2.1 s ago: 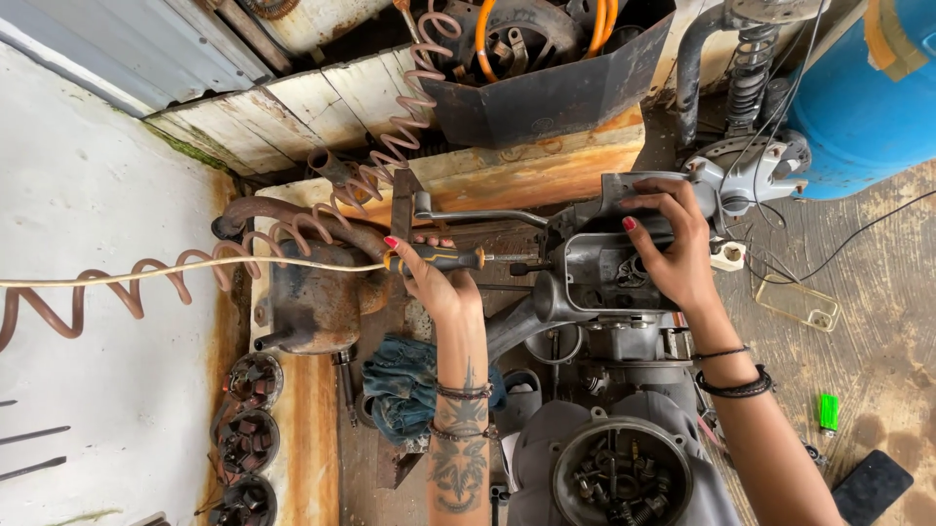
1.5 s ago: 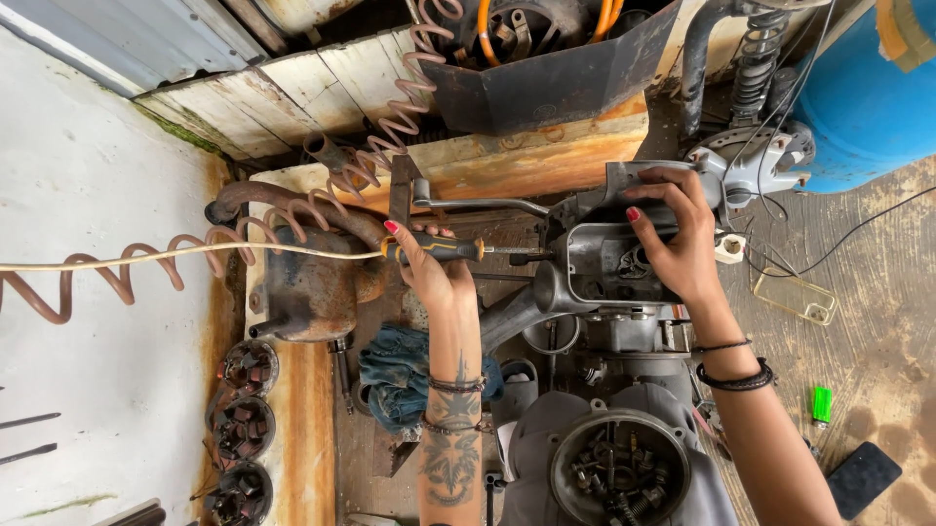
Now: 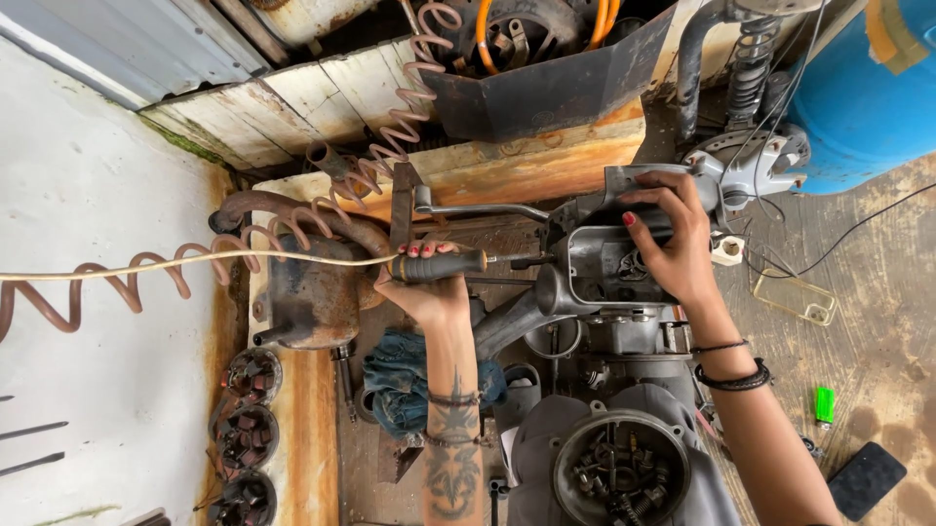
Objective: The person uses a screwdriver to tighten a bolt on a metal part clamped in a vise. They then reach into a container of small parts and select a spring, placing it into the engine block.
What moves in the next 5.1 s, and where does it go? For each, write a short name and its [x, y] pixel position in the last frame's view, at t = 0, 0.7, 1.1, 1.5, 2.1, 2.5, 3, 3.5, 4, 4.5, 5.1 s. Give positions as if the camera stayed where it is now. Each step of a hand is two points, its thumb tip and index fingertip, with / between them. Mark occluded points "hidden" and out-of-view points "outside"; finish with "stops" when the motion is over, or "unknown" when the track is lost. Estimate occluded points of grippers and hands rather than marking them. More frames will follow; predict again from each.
black and orange screwdriver: [443, 264] [445, 250] [451, 243] [450, 244] [437, 235] [444, 238] [440, 239] stops
left hand: [377, 264]/[403, 257] [383, 243]/[410, 232] [411, 229]/[416, 236] [401, 229]/[409, 234] [422, 229]/[404, 242] [437, 238]/[412, 237] [432, 232]/[412, 217] [423, 226]/[401, 219] [418, 221]/[390, 223] stops
right hand: [628, 213]/[624, 198] [630, 215]/[625, 199] [610, 213]/[604, 200] [487, 216]/[474, 202] [441, 240]/[418, 217] [439, 244]/[418, 220] [451, 246]/[421, 224] [454, 245]/[417, 224] stops

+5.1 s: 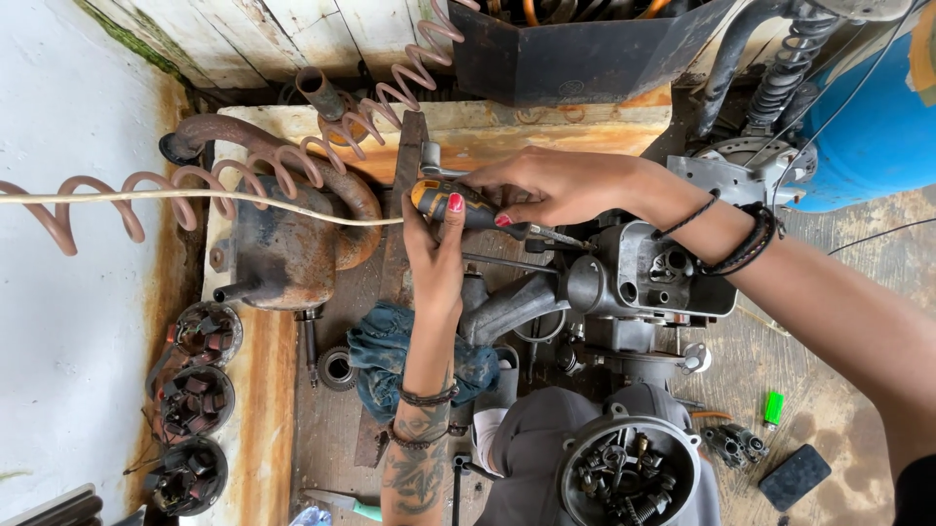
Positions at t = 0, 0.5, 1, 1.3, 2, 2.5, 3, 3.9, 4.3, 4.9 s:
left hand: [461, 186]/[408, 180] [464, 203]/[413, 179] [467, 208]/[433, 167] [455, 200]/[435, 163] [445, 205]/[427, 165] [445, 192]/[425, 151] [450, 192]/[430, 155] [438, 199]/[433, 180] [432, 185]/[424, 179] [453, 183]/[442, 174]
right hand: [500, 219]/[453, 192] [496, 225]/[456, 191] [503, 233]/[469, 202] [501, 241]/[476, 198] [499, 229]/[497, 223] [500, 231]/[495, 202] [504, 243]/[506, 206] [508, 233]/[504, 212] [509, 242]/[503, 206] [566, 248]/[559, 234]

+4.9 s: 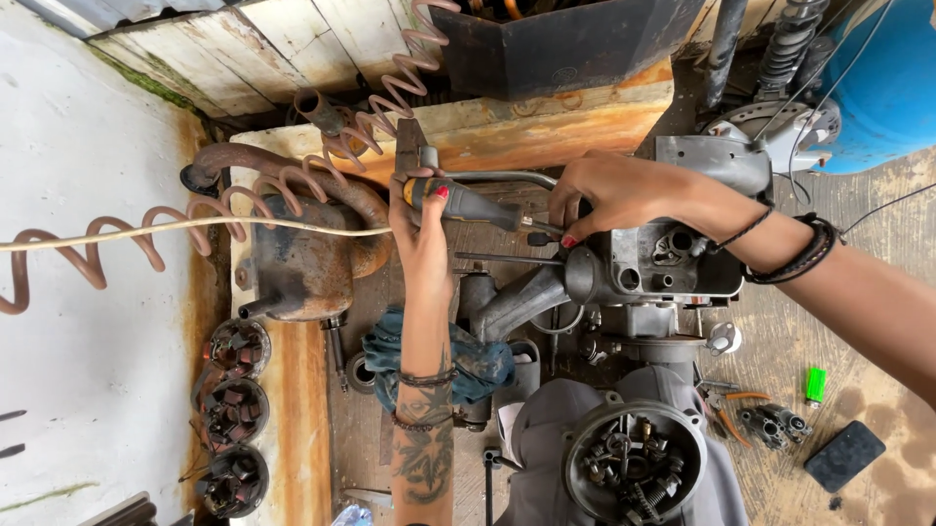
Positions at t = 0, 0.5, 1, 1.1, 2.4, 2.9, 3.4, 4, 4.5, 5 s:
black and orange screwdriver: [472, 206] [469, 210] [478, 215] [479, 211] [481, 202] [479, 195] [476, 208] [474, 205] [473, 206] [475, 185]
left hand: [438, 189]/[427, 182] [414, 176]/[423, 171] [418, 172]/[420, 167] [418, 176]/[418, 166] [423, 160]/[440, 174] [421, 157]/[437, 163] [413, 160]/[423, 182] [412, 163]/[433, 180] [414, 159]/[425, 178] [421, 143]/[434, 152]
right hand: [555, 241]/[549, 228] [546, 183]/[537, 179] [517, 208]/[501, 213] [501, 215]/[487, 212] [499, 227]/[491, 191] [503, 214]/[494, 199] [495, 224]/[491, 218] [489, 222]/[488, 215] [491, 229]/[489, 207] [495, 223]/[499, 201]

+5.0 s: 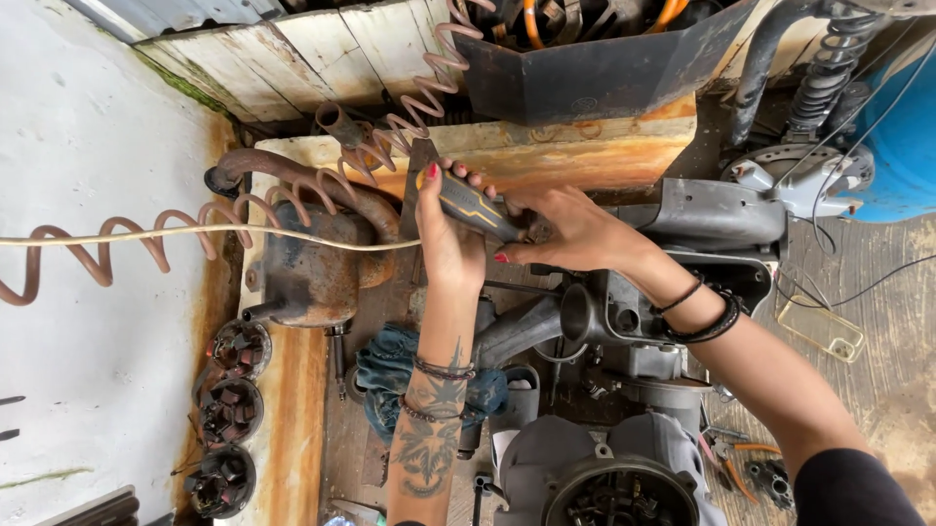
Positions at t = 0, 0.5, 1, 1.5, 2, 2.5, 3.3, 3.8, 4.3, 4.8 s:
black and orange screwdriver: [483, 213] [476, 227] [472, 233] [479, 223] [473, 223] [475, 222] [467, 234] [471, 237] [472, 236] [481, 223]
left hand: [432, 168]/[446, 177] [429, 185]/[435, 193] [413, 170]/[428, 198] [426, 178]/[437, 185] [423, 177]/[435, 188] [420, 168]/[436, 190] [415, 190]/[426, 208] [424, 193]/[430, 177] [416, 196]/[426, 202] [434, 171]/[440, 180]
right hand: [498, 254]/[506, 230] [496, 242]/[498, 242] [496, 240]/[495, 241] [502, 265]/[514, 232] [498, 248]/[503, 235] [500, 231]/[493, 233] [502, 243]/[490, 237] [503, 262]/[503, 235] [501, 257]/[497, 235] [500, 251]/[506, 229]

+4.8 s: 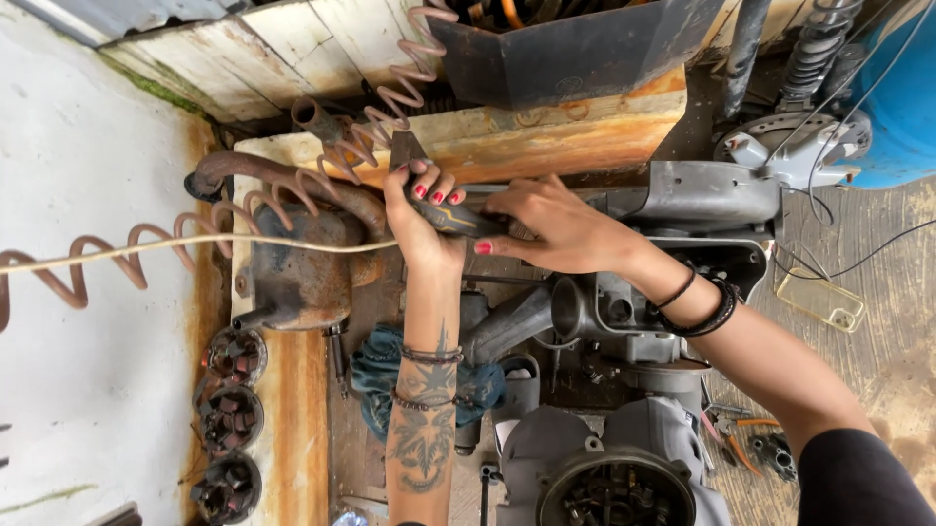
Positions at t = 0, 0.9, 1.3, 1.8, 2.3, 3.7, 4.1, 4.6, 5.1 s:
black and orange screwdriver: [462, 219] [460, 221] [400, 252] [396, 388] [365, 414] outside outside outside outside
left hand: [411, 168]/[417, 176] [406, 178]/[410, 172] [325, 206]/[334, 201] [324, 334]/[327, 334] [304, 389]/[308, 376] outside outside outside outside
right hand: [483, 247]/[489, 224] [481, 255]/[479, 207] [561, 228]/[544, 204] [576, 280]/[586, 267] [637, 306]/[618, 248] outside outside outside outside

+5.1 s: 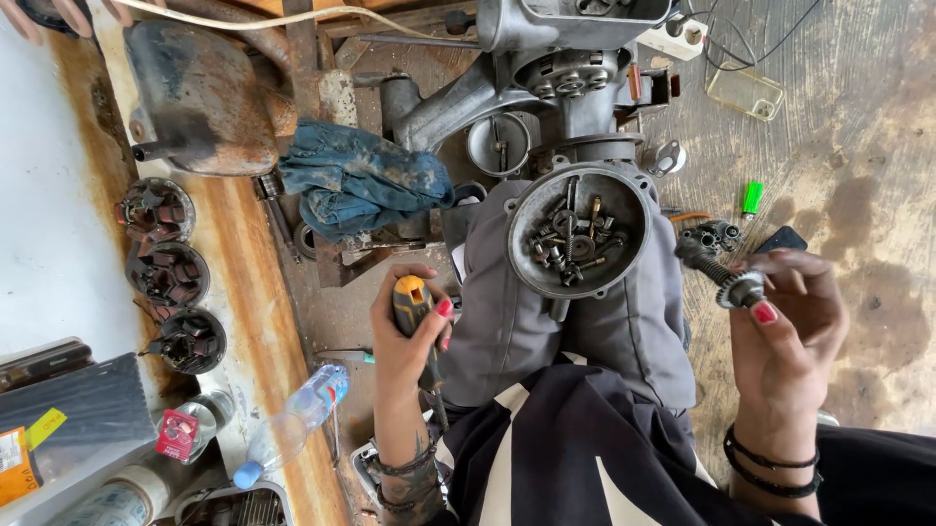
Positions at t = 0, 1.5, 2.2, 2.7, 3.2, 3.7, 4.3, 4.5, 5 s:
black and orange screwdriver: [420, 332] [464, 359] [456, 357] [463, 361] [472, 363] [486, 364] [509, 352] [529, 344] [577, 292]
metal shaft with spring and gear: [721, 275] [502, 310] [491, 307] [500, 313] [507, 316] [523, 317] [540, 307] [552, 296] hidden
left hand: [451, 303]/[438, 285] [509, 353]/[494, 335] [500, 349]/[485, 332] [506, 352]/[494, 337] [510, 357]/[505, 339] [528, 358]/[518, 340] [549, 347]/[541, 325] [560, 339]/[556, 315] [566, 265]/[573, 270]
right hand: [752, 311]/[773, 267] [594, 284]/[598, 263] [587, 262]/[593, 246] [604, 236]/[602, 221] [559, 241]/[564, 205] [553, 225]/[552, 214] [555, 225]/[557, 217] [556, 224]/[560, 213] [657, 242]/[660, 222]

